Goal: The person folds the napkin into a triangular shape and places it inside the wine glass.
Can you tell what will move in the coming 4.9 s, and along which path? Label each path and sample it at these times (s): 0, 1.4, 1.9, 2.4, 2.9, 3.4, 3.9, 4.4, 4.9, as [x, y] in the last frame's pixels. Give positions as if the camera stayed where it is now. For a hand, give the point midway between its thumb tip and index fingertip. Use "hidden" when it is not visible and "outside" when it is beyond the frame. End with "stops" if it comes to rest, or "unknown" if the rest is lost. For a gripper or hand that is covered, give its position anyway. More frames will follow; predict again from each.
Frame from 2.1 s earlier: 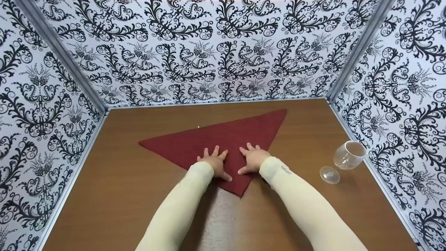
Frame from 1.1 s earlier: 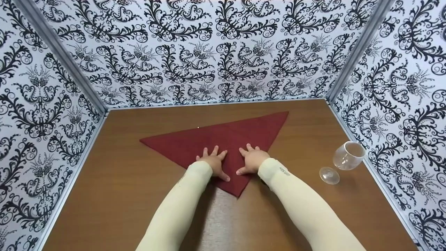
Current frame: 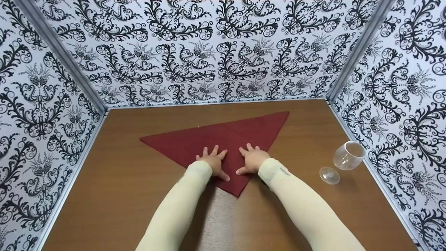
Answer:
right hand: [239, 162] [240, 163] [246, 182] [245, 190] [243, 190] [241, 187] [240, 183] [241, 182] [240, 189]

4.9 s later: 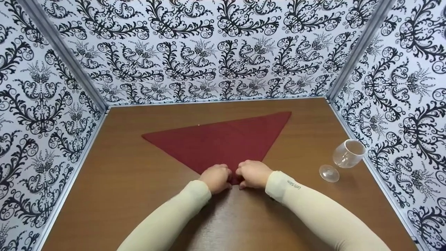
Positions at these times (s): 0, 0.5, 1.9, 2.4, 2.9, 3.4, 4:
left hand: [231, 187] [230, 181] [227, 181] [226, 176] [226, 174] [224, 179] [223, 178]
right hand: [241, 187] [241, 180] [241, 180] [241, 177] stops

